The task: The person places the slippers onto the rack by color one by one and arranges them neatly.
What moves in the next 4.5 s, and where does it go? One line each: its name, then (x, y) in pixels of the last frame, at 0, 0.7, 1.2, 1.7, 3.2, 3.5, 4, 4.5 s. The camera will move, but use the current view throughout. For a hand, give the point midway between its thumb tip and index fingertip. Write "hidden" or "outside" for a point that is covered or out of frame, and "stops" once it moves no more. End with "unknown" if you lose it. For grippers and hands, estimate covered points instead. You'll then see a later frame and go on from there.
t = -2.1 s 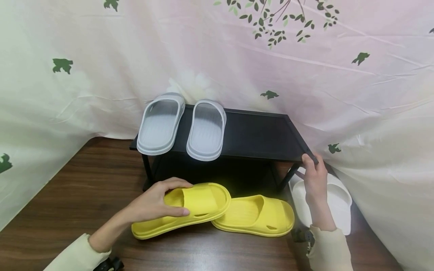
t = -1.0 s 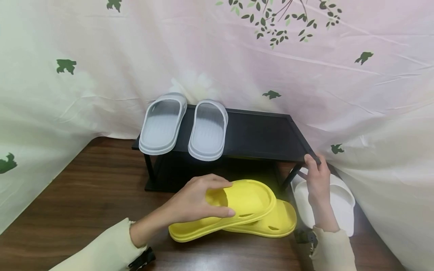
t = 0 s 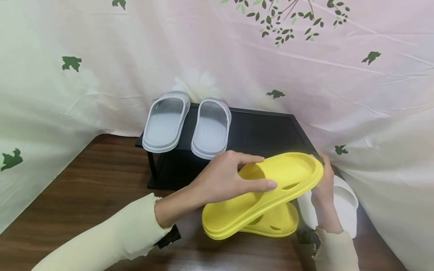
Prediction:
yellow slipper: (263, 193) (278, 149) (259, 127) (248, 123) (247, 133) stops
left hand: (274, 173) (289, 126) (270, 102) (262, 97) (258, 103) (269, 109) (283, 142) (267, 194)

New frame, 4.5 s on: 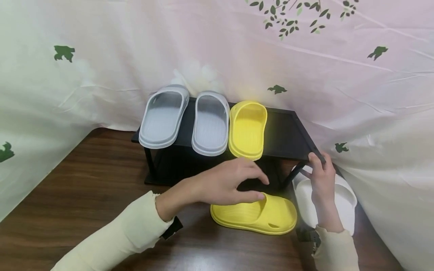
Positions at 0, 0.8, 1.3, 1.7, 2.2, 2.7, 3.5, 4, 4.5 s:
yellow slipper: (254, 214) (254, 214) (254, 214) (254, 213) (253, 214) (252, 209) (266, 198) (281, 186) (291, 168)
left hand: (269, 193) (249, 205) (237, 204) (228, 203) (228, 203) (223, 201) (226, 196) (237, 195) (252, 188)
right hand: (316, 152) (316, 152) (316, 153) (315, 152) (315, 152) (316, 153) (320, 152) (325, 157) unknown

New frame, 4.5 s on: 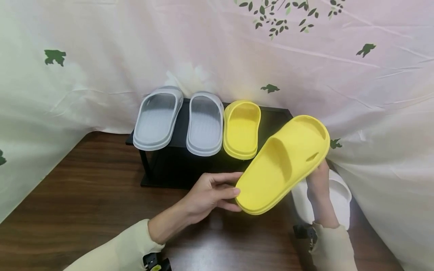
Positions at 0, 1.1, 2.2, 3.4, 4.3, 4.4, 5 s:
yellow slipper: (284, 165) (293, 136) (282, 134) stops
left hand: (247, 186) (276, 160) (279, 151) (268, 160) (231, 173) (225, 173) (184, 171)

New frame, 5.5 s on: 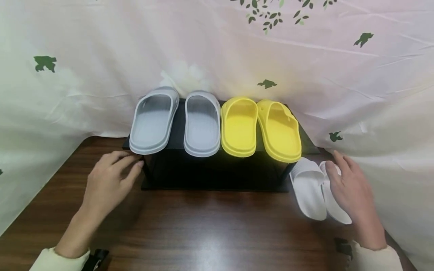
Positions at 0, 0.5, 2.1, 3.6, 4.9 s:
white slipper: (332, 196) (332, 196) (337, 191) (342, 160) (348, 146)
left hand: (140, 163) (126, 150) (132, 144) stops
right hand: (340, 156) (356, 170) (357, 209) (369, 182) (377, 169)

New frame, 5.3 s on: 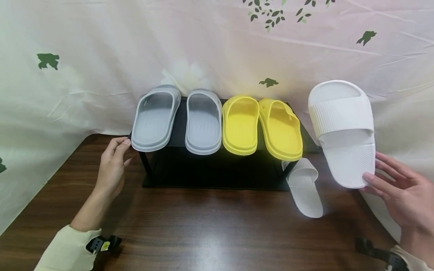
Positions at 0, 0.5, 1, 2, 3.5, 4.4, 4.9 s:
white slipper: (343, 134) (317, 132) (294, 134) (261, 157) (239, 181) (253, 168) (256, 167)
right hand: (377, 163) (356, 162) (335, 164) (298, 177) (268, 191) (272, 177) (275, 179)

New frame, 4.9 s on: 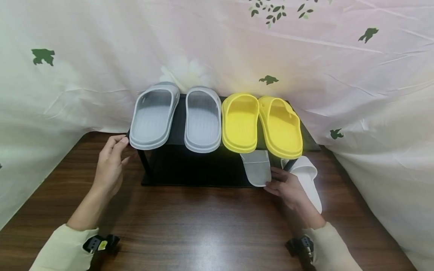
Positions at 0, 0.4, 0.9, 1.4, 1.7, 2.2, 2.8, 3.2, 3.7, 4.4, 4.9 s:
white slipper: (306, 181) (306, 181) (306, 181) (306, 181) (302, 182) (311, 179) (325, 173) (330, 163) (338, 154) (349, 146) (353, 136)
right hand: (274, 177) (272, 177) (283, 182) (297, 190) (309, 195) (323, 202) (341, 189) (350, 177) (359, 168) (370, 162) (377, 158)

